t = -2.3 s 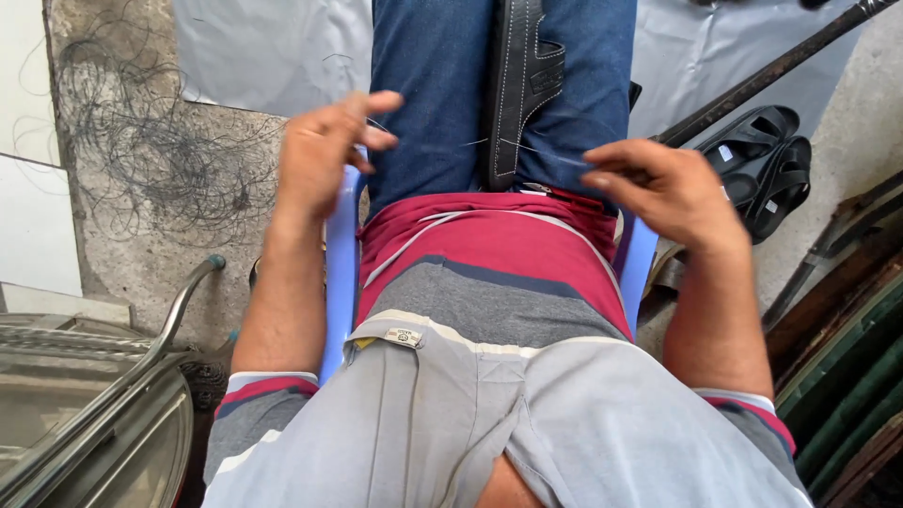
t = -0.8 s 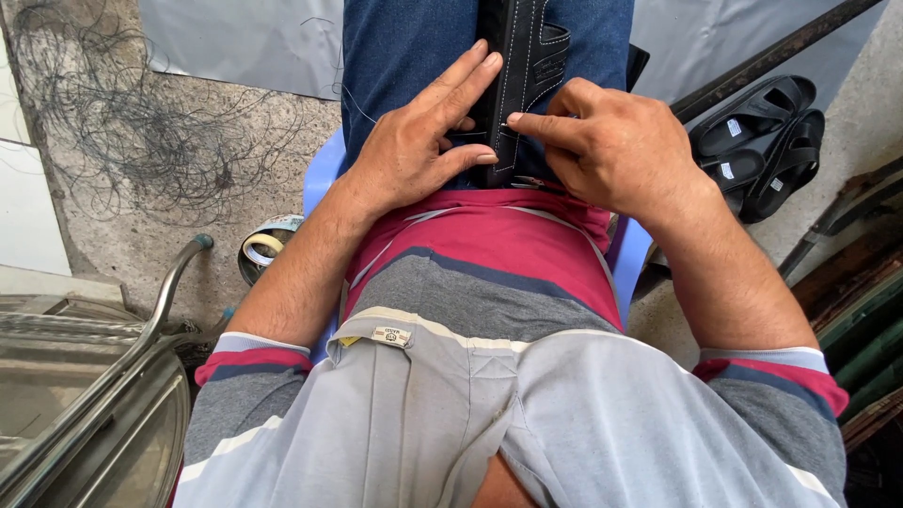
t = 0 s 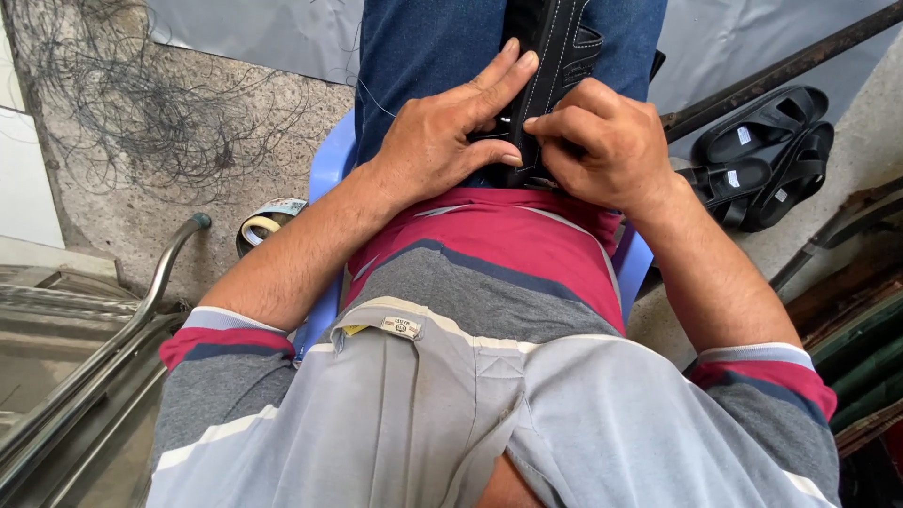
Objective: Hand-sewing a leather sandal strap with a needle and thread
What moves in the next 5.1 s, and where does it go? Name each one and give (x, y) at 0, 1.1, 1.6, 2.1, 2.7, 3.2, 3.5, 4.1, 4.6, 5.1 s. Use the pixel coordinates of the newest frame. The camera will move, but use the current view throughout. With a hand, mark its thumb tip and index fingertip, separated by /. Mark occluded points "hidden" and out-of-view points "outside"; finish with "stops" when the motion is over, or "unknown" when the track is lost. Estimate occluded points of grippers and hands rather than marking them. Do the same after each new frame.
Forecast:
sewing awl with hooked needle: (556, 141) (551, 127) (629, 125) (600, 148) (598, 138) (757, 119) (605, 130) (600, 128) (635, 143) (574, 121)
thin white sewing thread: (480, 134) (510, 122) (580, 127) (546, 126) (544, 142) (564, 141) (547, 136) (550, 117) (503, 119) (508, 119)
left hand: (522, 162)/(530, 64) (499, 143)/(515, 98) (533, 140)/(552, 80) (534, 124)/(543, 115) (526, 157)/(529, 152) (488, 134)/(500, 85) (482, 144)/(495, 122) (511, 151)/(519, 77) (417, 73)/(432, 89) (521, 143)/(537, 44)
right hand: (553, 129)/(532, 124) (559, 131)/(542, 90) (641, 133)/(618, 84) (557, 140)/(552, 139) (554, 142)/(563, 157) (739, 83)/(738, 52) (572, 113)/(574, 106) (563, 104)/(558, 94) (599, 142)/(600, 83) (584, 120)/(548, 102)

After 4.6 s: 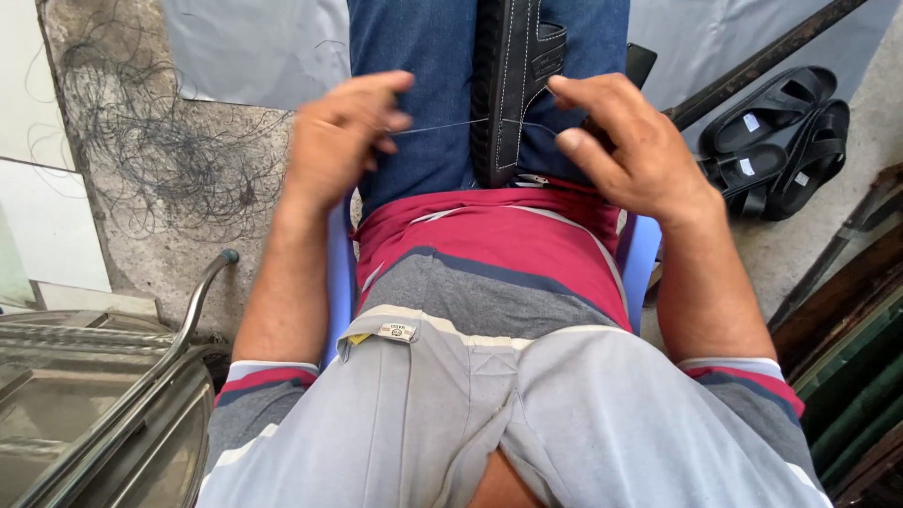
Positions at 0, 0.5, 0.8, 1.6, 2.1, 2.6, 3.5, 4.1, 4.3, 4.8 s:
sewing awl with hooked needle: (598, 133) (542, 120) (543, 121) (541, 126) (537, 127) (538, 134) (517, 115) (521, 116) (524, 118) (606, 108)
thin white sewing thread: (466, 123) (469, 122) (469, 122) (469, 122) (469, 122) (469, 122) (455, 131) (480, 120) (480, 120) (562, 116)
left hand: (390, 93)/(408, 106) (495, 146)/(491, 53) (494, 146)/(492, 54) (512, 149)/(508, 59) (523, 165)/(503, 57) (511, 152)/(498, 60) (430, 150)/(431, 152) (473, 143)/(486, 78) (459, 130)/(510, 58) (528, 143)/(536, 82)
right hand: (565, 136)/(557, 81) (552, 119)/(514, 105) (556, 118)/(515, 105) (540, 115)/(518, 111) (526, 120)/(519, 106) (548, 125)/(508, 112) (528, 115)/(507, 94) (528, 115)/(506, 91) (544, 124)/(510, 99) (616, 110)/(579, 79)

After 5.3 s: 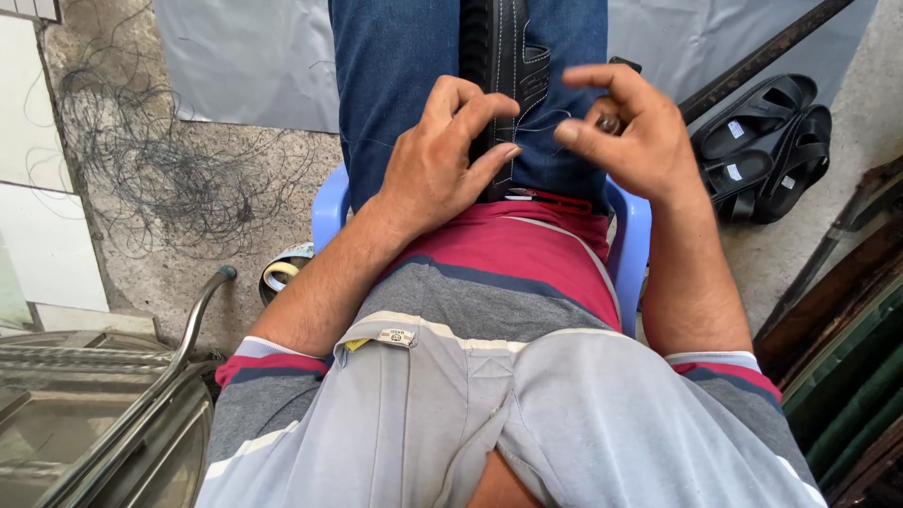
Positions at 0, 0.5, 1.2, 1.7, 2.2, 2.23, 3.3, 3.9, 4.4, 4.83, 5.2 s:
sewing awl with hooked needle: (608, 123) (571, 146) (591, 131) (559, 133) (545, 121) (546, 122) (531, 129) (535, 129) (525, 133) (520, 133) (514, 127)
thin white sewing thread: (539, 127) (517, 145) (516, 147) (510, 142) (464, 136) (466, 136) (462, 136) (462, 136) (462, 136) (462, 136) (471, 135)
left hand: (516, 149)/(510, 108) (515, 148)/(528, 107) (492, 177)/(494, 173) (444, 155)/(456, 121) (455, 149)/(461, 95) (465, 155)/(462, 92) (476, 149)/(470, 64) (494, 150)/(478, 56) (498, 154)/(487, 62) (496, 155)/(488, 60) (465, 145)/(464, 104)
right hand: (558, 129)/(567, 83) (527, 152)/(526, 145) (544, 142)/(546, 143) (526, 126)/(533, 119) (508, 110)/(504, 100) (509, 111)/(504, 101) (547, 132)/(505, 117) (539, 141)/(506, 116) (528, 125)/(500, 123) (513, 121)/(499, 121) (513, 126)/(500, 112)

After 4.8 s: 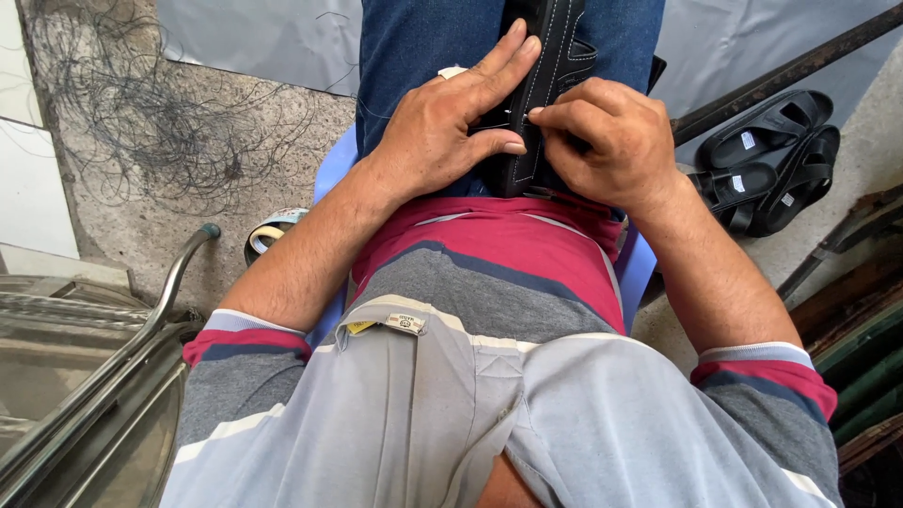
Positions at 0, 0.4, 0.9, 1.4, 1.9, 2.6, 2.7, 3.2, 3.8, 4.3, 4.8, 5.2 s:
sewing awl with hooked needle: (556, 131) (552, 125) (558, 128) (563, 134) (634, 143) (573, 130) (611, 135) (600, 143) (590, 113) (587, 120) (579, 121) (578, 119)
thin white sewing thread: (494, 128) (503, 128) (517, 131) (514, 125) (583, 130) (550, 141) (555, 141) (550, 140) (532, 131) (514, 117) (497, 125) (497, 125)
left hand: (524, 150)/(533, 46) (496, 138)/(501, 93) (506, 135)/(516, 120) (490, 130)/(545, 55) (555, 131)/(561, 115) (524, 157)/(529, 149) (520, 157)/(526, 151) (477, 143)/(488, 110) (277, 57)/(335, 29) (479, 116)/(504, 89) (297, 37)/outside (523, 140)/(534, 36)
right hand: (550, 118)/(535, 116) (550, 124)/(540, 107) (559, 124)/(538, 98) (579, 149)/(538, 98) (633, 145)/(618, 88) (555, 142)/(559, 141) (561, 146)/(566, 152) (562, 138)/(572, 115) (558, 97)/(560, 91) (554, 108)/(557, 100) (586, 126)/(553, 103) (585, 117)/(548, 98)

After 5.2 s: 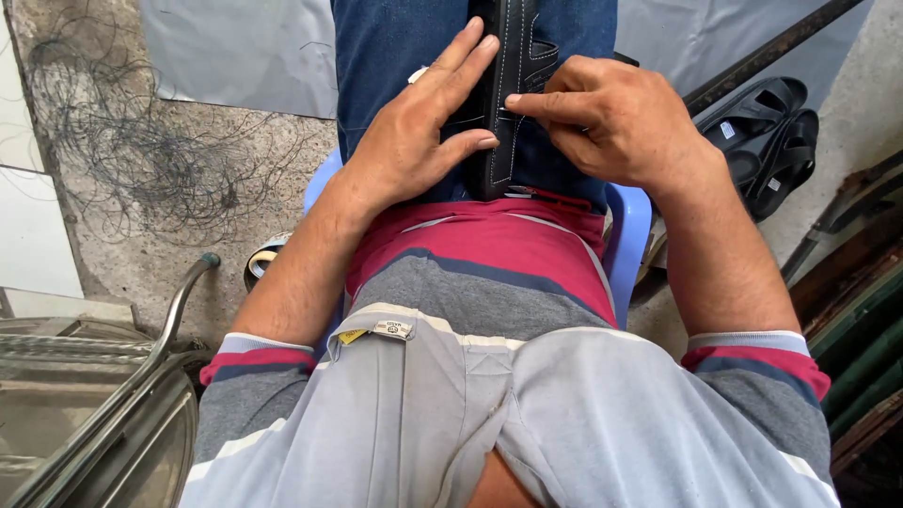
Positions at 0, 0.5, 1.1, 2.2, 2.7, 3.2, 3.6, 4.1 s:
sewing awl with hooked needle: (543, 117) (535, 124) (529, 124) (514, 134) (582, 126) (547, 136) (572, 137) (557, 137)
thin white sewing thread: (466, 121) (466, 121) (466, 121) (471, 129) (542, 133) (512, 139) stops
left hand: (494, 141)/(491, 43) (495, 142)/(494, 47) (503, 145)/(498, 52) (459, 138)/(499, 66) (516, 138)/(517, 126) (496, 155)/(498, 149) (492, 165)/(496, 155) (452, 158)/(459, 132)
right hand: (550, 115)/(512, 100) (535, 129)/(507, 101) (518, 109)/(511, 109) (543, 147)/(496, 114) (605, 137)/(562, 100) (521, 137)/(535, 134) (528, 158)/(535, 158) (530, 130)/(536, 120)

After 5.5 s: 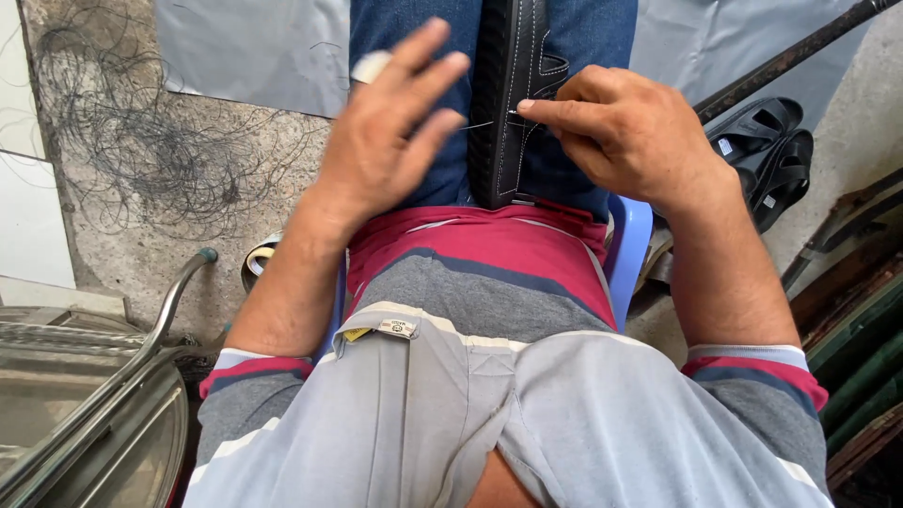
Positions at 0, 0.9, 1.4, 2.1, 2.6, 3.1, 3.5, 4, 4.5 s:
sewing awl with hooked needle: (550, 121) (545, 124) (537, 124) (528, 120) (532, 126) (591, 120) (566, 138) (630, 116) (574, 161)
thin white sewing thread: (477, 126) (477, 126) (477, 126) (502, 141) (492, 124) (560, 133) (516, 124) (529, 143) (523, 135)
left hand: (455, 114)/(459, 59) (505, 143)/(504, 62) (511, 143)/(509, 61) (491, 154)/(500, 147) (471, 128)/(508, 74) (533, 141)/(539, 93) (497, 124)/(502, 116) (502, 152)/(502, 147) (508, 139)/(512, 134)
right hand: (564, 124)/(523, 106) (544, 125)/(516, 107) (532, 110)/(523, 107) (542, 121)/(520, 98) (555, 135)/(520, 85) (607, 127)/(575, 75) (529, 140)/(531, 140) (597, 122)/(602, 133) (528, 156)/(533, 157)

